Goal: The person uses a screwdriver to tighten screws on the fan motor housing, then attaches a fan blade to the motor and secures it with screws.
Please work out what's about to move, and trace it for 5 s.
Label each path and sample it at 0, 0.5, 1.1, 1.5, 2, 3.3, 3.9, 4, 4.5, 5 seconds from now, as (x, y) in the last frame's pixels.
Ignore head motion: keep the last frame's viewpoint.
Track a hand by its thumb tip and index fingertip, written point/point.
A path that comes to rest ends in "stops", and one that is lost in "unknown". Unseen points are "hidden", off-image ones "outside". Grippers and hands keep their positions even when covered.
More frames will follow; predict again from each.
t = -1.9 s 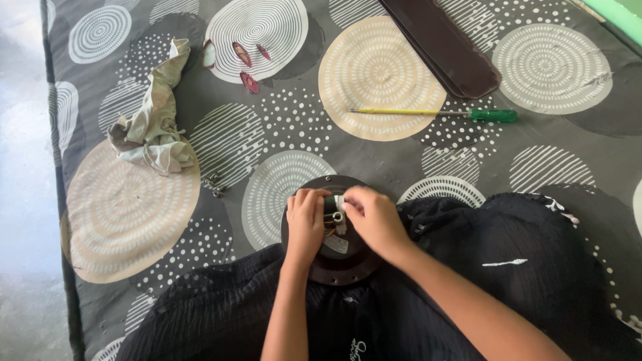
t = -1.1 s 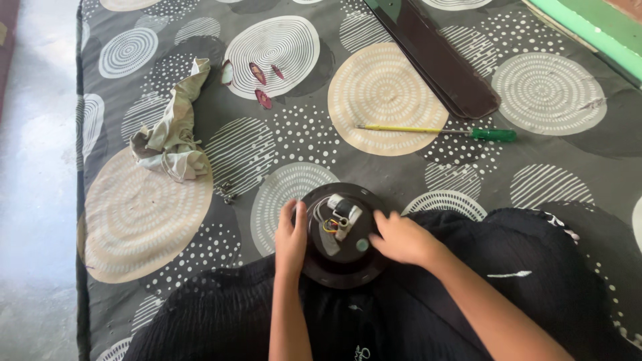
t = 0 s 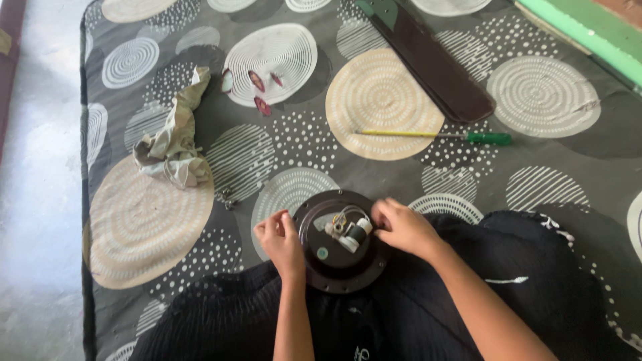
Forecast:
dark brown round fan motor housing: (339, 241) (335, 231) (331, 228) (329, 225) (333, 230) (334, 231) (338, 233) (338, 233) (340, 240) (344, 236)
green-handled screwdriver with yellow shaft: (433, 135) (433, 135) (433, 135) (433, 135) (433, 135) (433, 135) (433, 135) (437, 135) (433, 143) (405, 141)
left hand: (287, 214)/(287, 212) (347, 247)/(339, 239) (345, 248)/(340, 241) (349, 245)/(342, 246) (347, 251)/(332, 235) (346, 252)/(332, 240) (294, 230)/(288, 224) (273, 225)/(270, 219) (300, 237)/(287, 235) (341, 181)/(338, 180)
right hand: (379, 232)/(380, 218) (370, 234)/(352, 213) (366, 235)/(341, 217) (356, 239)/(350, 228) (357, 240)/(355, 221) (364, 239)/(355, 226) (451, 151)/(461, 149) (463, 151)/(479, 136) (472, 156)/(478, 142) (442, 159)/(451, 150)

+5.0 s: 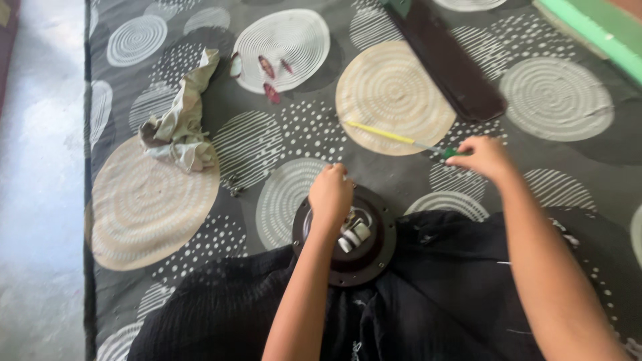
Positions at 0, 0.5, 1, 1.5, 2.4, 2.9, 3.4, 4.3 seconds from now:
green-handled screwdriver with yellow shaft: (413, 142) (409, 164) (407, 160) (487, 131) (466, 165) (467, 160) (451, 171) (457, 154)
left hand: (347, 180)/(344, 178) (350, 186)/(353, 183) (354, 187)/(351, 182) (327, 206)/(313, 198) (329, 214)/(313, 203) (331, 212)/(314, 202) (330, 214)/(313, 205) (329, 214)/(318, 198)
right hand: (449, 163)/(459, 155) (441, 167)/(449, 159) (450, 191)/(450, 174) (547, 93)/(539, 93) (588, 124)/(541, 127) (562, 112)/(539, 127) (507, 126)/(500, 142) (551, 140)/(510, 122)

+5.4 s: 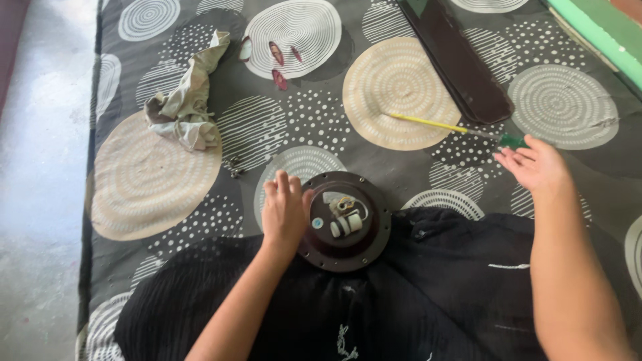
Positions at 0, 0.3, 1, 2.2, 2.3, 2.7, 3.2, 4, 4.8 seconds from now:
dark brown round fan motor housing: (341, 221) (346, 221) (344, 213) (327, 137) (324, 138) (329, 134) (329, 134) (329, 134) (324, 140)
green-handled screwdriver with yellow shaft: (465, 130) (461, 139) (461, 139) (461, 139) (461, 139) (457, 137) (454, 157) (464, 160) (557, 181)
left hand: (311, 192)/(293, 182) (311, 203)/(290, 209) (313, 202)/(297, 206) (262, 197)/(257, 203) (260, 190)/(258, 196) (275, 162)/(282, 169) (333, 199)/(335, 208) (334, 187)/(330, 193) (333, 195)/(314, 188)
right hand: (530, 137)/(517, 146) (412, 177)/(417, 178) (352, 269)/(333, 212) (304, 172)/(319, 124) (346, 168)/(352, 134) (480, 162)/(483, 148) (487, 161)/(498, 150) (464, 166)/(466, 168) (510, 153)/(533, 144)

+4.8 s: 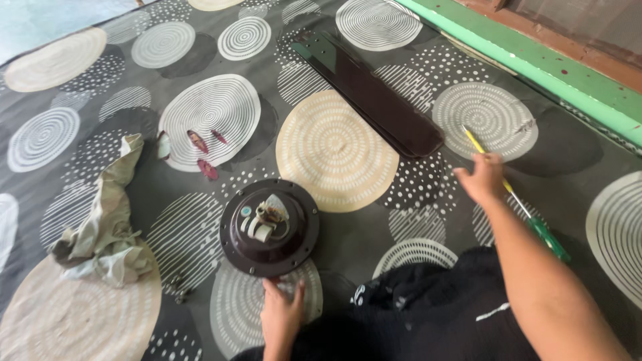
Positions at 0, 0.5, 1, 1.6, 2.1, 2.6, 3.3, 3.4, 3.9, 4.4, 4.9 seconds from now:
dark brown round fan motor housing: (270, 227) (276, 223) (266, 206) (259, 211) (255, 217) (255, 217) (265, 218) (264, 205) (250, 140) (247, 135) (251, 149)
green-handled screwdriver with yellow shaft: (512, 193) (518, 180) stops
dark brown fan blade: (369, 94) (370, 93) (374, 99) (363, 102) (396, 243) outside (406, 287) (403, 253) (344, 248) (357, 297) (437, 168)
left hand: (300, 281)/(276, 277) (303, 264)/(275, 265) (266, 250)/(259, 243) (256, 259)/(264, 252) (391, 242)/(397, 240) outside (310, 253)/(281, 214) (312, 236)/(286, 201) (286, 174)/(265, 137) (242, 216)/(252, 218) (217, 180)/(230, 189)
right hand: (458, 171)/(475, 156) (417, 165)/(422, 151) (411, 173)/(435, 149) (413, 181)/(438, 142) (477, 297)/(474, 252) (388, 230)/(378, 240) (452, 248)/(432, 249) (456, 242)/(437, 244) (390, 261)/(392, 257) (363, 242)/(370, 252) (473, 144)/(473, 162)

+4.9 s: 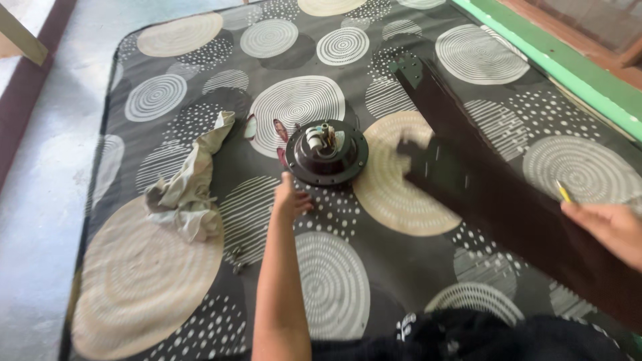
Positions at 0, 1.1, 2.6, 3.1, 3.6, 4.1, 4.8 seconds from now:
dark brown round fan motor housing: (326, 152) (353, 253) (352, 264) (353, 254) (355, 259) (357, 257) (359, 252)
dark brown fan blade: (527, 226) outside (534, 345) outside outside outside outside
left hand: (284, 172)/(292, 184) (357, 280)/(383, 268) (362, 291)/(381, 299) (343, 292)/(355, 300) (340, 291)/(349, 289) (350, 291)/(366, 290) (351, 288)/(369, 291)
right hand: (564, 208)/(557, 226) outside (544, 314)/(550, 338) (503, 353)/(518, 308) outside/(465, 311) outside outside

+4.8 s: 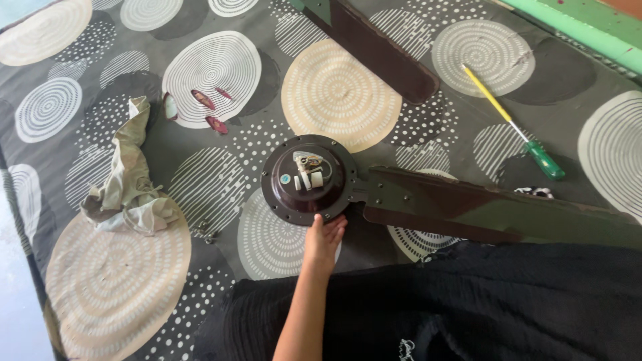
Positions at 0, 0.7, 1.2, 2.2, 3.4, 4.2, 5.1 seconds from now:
green-handled screwdriver with yellow shaft: (512, 122) (512, 122) (512, 122) (512, 122) (509, 123) (496, 106) (406, 103)
dark brown fan blade: (497, 211) (498, 200) (498, 207) (494, 191) (469, 189) stops
left hand: (316, 215)/(333, 214) (311, 217)/(330, 215) (310, 215)/(332, 215) (312, 216)/(334, 216) (314, 214)/(333, 214) (313, 217)/(326, 218) (313, 221)/(320, 223)
right hand: (505, 225)/(525, 181) (421, 214)/(395, 172) (422, 233)/(397, 186) (492, 231)/(459, 163) (503, 153)/(517, 140) (517, 138)/(530, 136) (433, 144)/(434, 120)

